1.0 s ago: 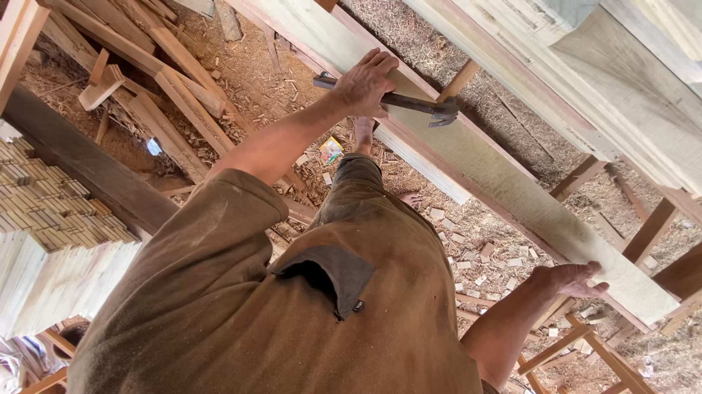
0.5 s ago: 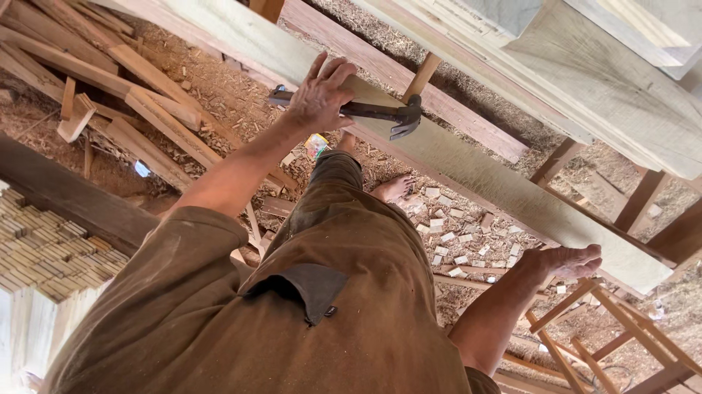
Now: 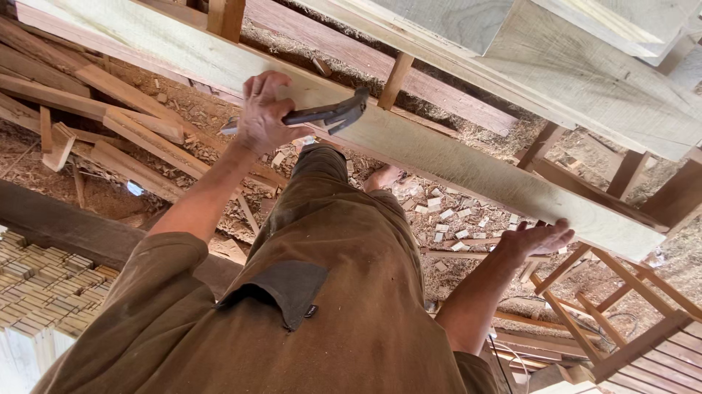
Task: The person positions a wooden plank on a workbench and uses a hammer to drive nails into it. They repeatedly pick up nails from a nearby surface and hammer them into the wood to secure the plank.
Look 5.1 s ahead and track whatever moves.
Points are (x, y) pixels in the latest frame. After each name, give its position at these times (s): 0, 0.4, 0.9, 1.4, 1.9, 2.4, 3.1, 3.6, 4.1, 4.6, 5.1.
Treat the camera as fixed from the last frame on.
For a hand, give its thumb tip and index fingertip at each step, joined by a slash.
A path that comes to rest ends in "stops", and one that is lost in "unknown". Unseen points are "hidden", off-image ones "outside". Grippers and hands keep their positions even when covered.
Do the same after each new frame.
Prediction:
claw hammer: (307, 115) (299, 105) (299, 107) (263, 136) (124, 96) (83, 55) (75, 40) (71, 36) (71, 44) (70, 40) (66, 44)
long pale wooden plank: (362, 125) (360, 121) (329, 113) (318, 117) (336, 115) (348, 124) (338, 114) stops
left hand: (312, 128)/(291, 118) (304, 121)/(282, 103) (302, 123)/(284, 108) (275, 146)/(256, 145) (160, 96)/(159, 100) (72, 4)/(84, 13) outside outside outside outside outside
right hand: (570, 223)/(569, 227) (567, 216)/(576, 229) (455, 145)/(495, 132) (364, 155)/(373, 100) (366, 149)/(382, 110) (417, 177)/(453, 183) (439, 177)/(471, 191) (506, 198)/(512, 201) (510, 202)/(515, 206) (503, 197)/(518, 210) (502, 195)/(517, 213)

